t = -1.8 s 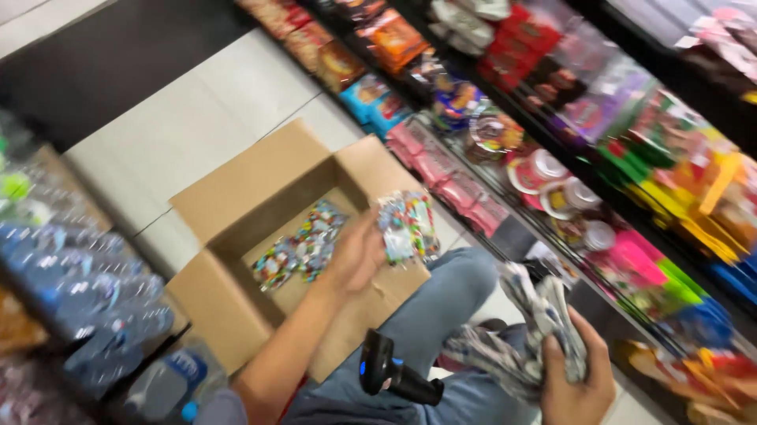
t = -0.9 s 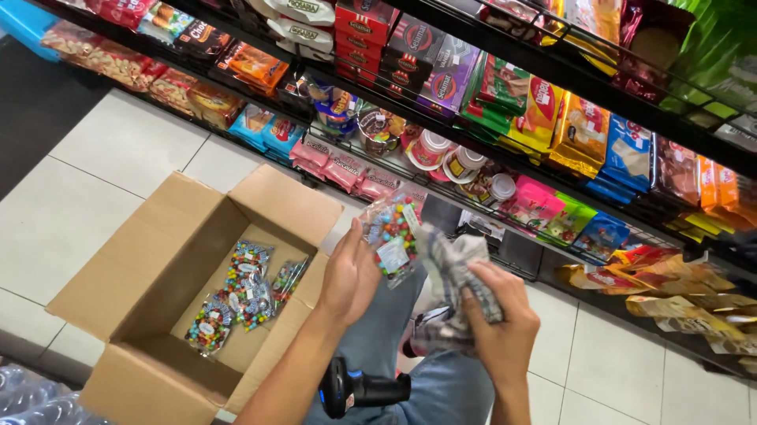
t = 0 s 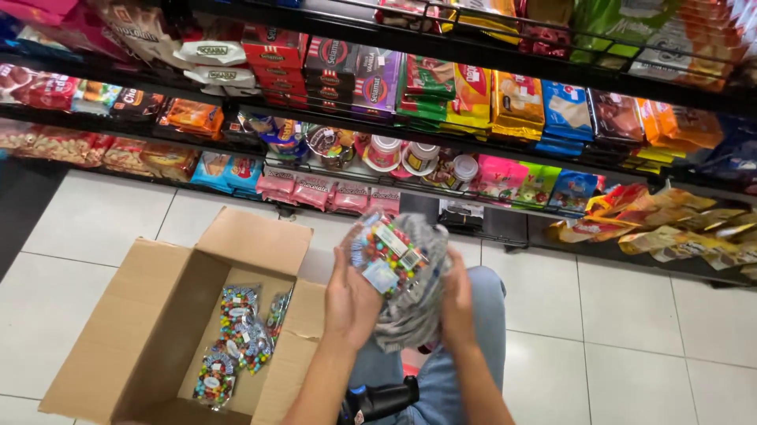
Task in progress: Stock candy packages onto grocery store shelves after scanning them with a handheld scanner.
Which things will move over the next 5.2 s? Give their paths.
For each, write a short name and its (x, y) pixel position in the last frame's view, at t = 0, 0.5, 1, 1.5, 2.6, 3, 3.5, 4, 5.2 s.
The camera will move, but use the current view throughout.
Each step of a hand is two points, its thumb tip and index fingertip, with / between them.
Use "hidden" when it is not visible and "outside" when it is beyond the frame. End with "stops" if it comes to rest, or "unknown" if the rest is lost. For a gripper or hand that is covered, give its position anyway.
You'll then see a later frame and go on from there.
clear bag of colorful candies: (387, 256) (378, 260) (374, 277) (385, 290) (370, 281) (321, 267) (307, 253) (312, 241) (333, 232)
checkered cleaning cloth: (414, 289) (377, 300) (381, 289) (392, 260) (403, 285) (479, 310) (486, 327) stops
black handheld barcode scanner: (376, 401) (376, 401) (376, 401) (376, 401) (376, 401) (376, 401) (376, 401) (394, 320) hidden
left hand: (337, 245)/(366, 219) (343, 246)/(379, 226) (343, 250)/(381, 225) (365, 259)/(401, 249) (340, 256)/(374, 233) (281, 251)/(314, 217) (278, 244)/(308, 233) (288, 243)/(291, 228) (343, 212)/(380, 195)
right hand: (445, 265)/(439, 249) (388, 324)/(383, 286) (388, 307)/(383, 274) (391, 281)/(386, 253) (408, 275)/(402, 251) (486, 290)/(495, 260) outside/(358, 371) (379, 349)/(385, 330) (399, 295)/(408, 264)

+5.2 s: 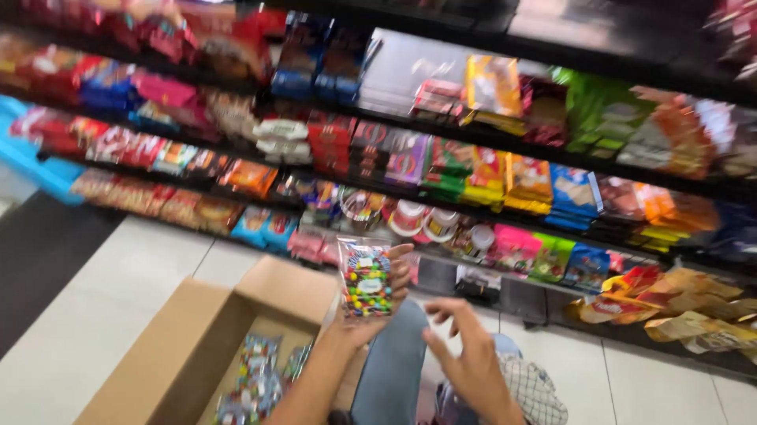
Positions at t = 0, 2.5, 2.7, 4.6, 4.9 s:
clear bag of colorful candies: (365, 279) outside outside hidden hidden
clear bag of colorful candies: (258, 387) hidden hidden (307, 306) (346, 299)
checkered cleaning cloth: (530, 392) (530, 392) (530, 392) (437, 322) (384, 291)
right hand: (421, 334)/(430, 307) outside outside (452, 368)/(469, 325) (380, 335)/(397, 287)

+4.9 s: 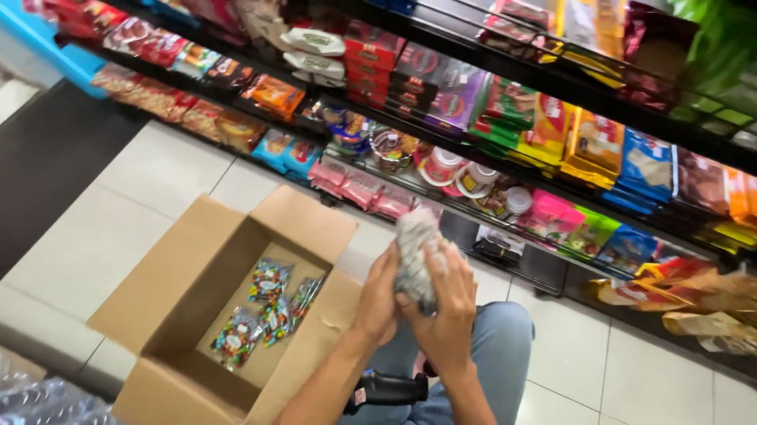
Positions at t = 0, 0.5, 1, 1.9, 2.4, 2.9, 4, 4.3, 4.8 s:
clear bag of colorful candies: (363, 245) (447, 247) (446, 253) (421, 272) (425, 258) (419, 306) (417, 296) (406, 275) (394, 277)
checkered cleaning cloth: (416, 257) (425, 279) (430, 283) (430, 326) (414, 300) (431, 274) (443, 283) (486, 337) (517, 352)
left hand: (389, 249)/(417, 242) (392, 254)/(440, 245) (388, 247)/(432, 229) (384, 250)/(435, 244) (397, 241)/(438, 227) (404, 262)/(445, 253) (396, 257)/(435, 250) (369, 249)/(419, 249) (356, 245)/(408, 237)
right hand: (397, 294)/(426, 248) (422, 305)/(433, 272) (427, 313)/(430, 280) (443, 353)/(445, 317) (413, 331)/(418, 284) (425, 310)/(434, 261) (435, 303)/(448, 271) (489, 347)/(495, 310) (462, 379)/(487, 326)

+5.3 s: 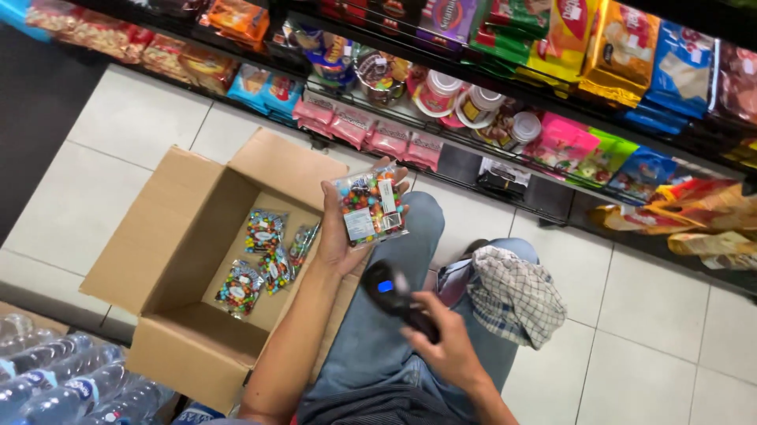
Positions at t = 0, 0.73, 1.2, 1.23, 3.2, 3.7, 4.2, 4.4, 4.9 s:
clear bag of colorful candies: (370, 207) (356, 196) (377, 163) (388, 165) outside hidden hidden hidden hidden
clear bag of colorful candies: (276, 269) (276, 269) (276, 269) (276, 269) (276, 269) (276, 269) (276, 269) (268, 280) (260, 248)
checkered cleaning cloth: (515, 295) (515, 295) (515, 295) (515, 295) (515, 295) (515, 295) (480, 294) (475, 291) (493, 287)
black handheld barcode scanner: (397, 299) (379, 323) hidden hidden hidden hidden (381, 340) stops
left hand: (322, 180)/(386, 161) (319, 175)/(350, 148) (351, 131)/(378, 114) (357, 129)/(383, 110) unknown
right hand: (406, 334)/(409, 304) (399, 347)/(397, 306) (420, 291)/(421, 264) (422, 283)/(437, 246) outside unknown

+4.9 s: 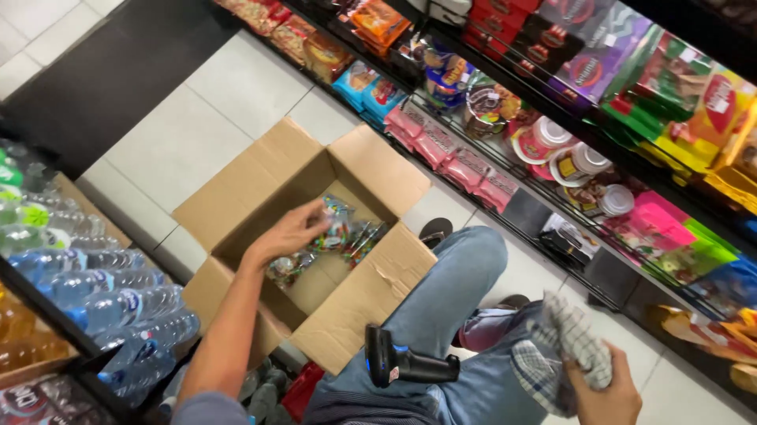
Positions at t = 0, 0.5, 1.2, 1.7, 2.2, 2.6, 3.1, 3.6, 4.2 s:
clear bag of colorful candies: (332, 224) (518, 231) (516, 312) (526, 308) (539, 299) (535, 252) (519, 272) (548, 264) (504, 318)
checkered cleaning cloth: (562, 352) (518, 273) (581, 281) (593, 279) (602, 276) (595, 322) (588, 318) (582, 318) (606, 305)
left hand: (326, 226)/(324, 213) (468, 246)/(487, 231) (507, 271)/(542, 259) (511, 255)/(549, 247) (549, 260)/(569, 235) (522, 221)/(541, 197) (519, 246)/(534, 239) (524, 242)/(571, 244) (519, 265)/(561, 263)
right hand: (563, 361)/(595, 340) (490, 312)/(549, 274) (530, 306)/(569, 280) (541, 295)/(582, 271) (544, 293)/(586, 270) (551, 319)/(576, 299) (530, 327)/(573, 305) (508, 319)/(540, 294) (516, 310)/(555, 277)

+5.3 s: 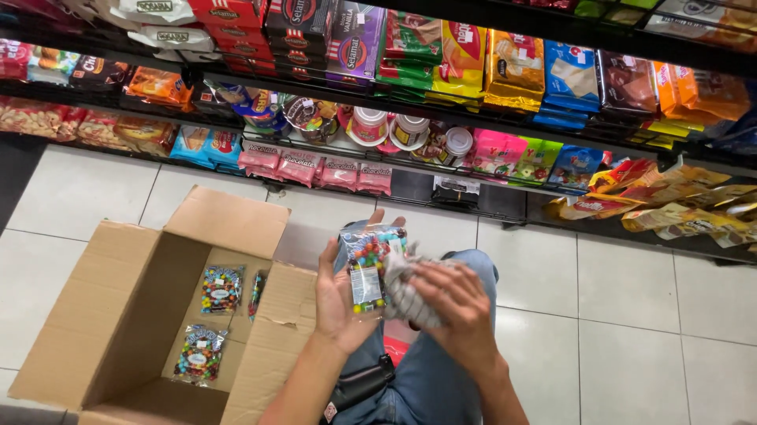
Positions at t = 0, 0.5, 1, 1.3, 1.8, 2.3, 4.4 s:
clear bag of colorful candies: (373, 269) (370, 283) (312, 254) (297, 252) (289, 254) (292, 255) outside
checkered cleaning cloth: (412, 289) (399, 276) (450, 297) (446, 323) (446, 323) (446, 323) hidden
black handheld barcode scanner: (357, 386) (357, 386) (357, 386) (357, 386) (341, 357) (371, 320) hidden
left hand: (330, 236)/(383, 211) (344, 249)/(389, 224) (256, 226)/(307, 194) (241, 229)/(294, 197) (226, 233)/(285, 200) (241, 233)/(289, 201) unknown
right hand: (403, 318)/(405, 287) (401, 302)/(405, 258) (452, 307)/(470, 267) (405, 356)/(411, 304) (350, 393)/(350, 360) (370, 348)/(371, 337) outside

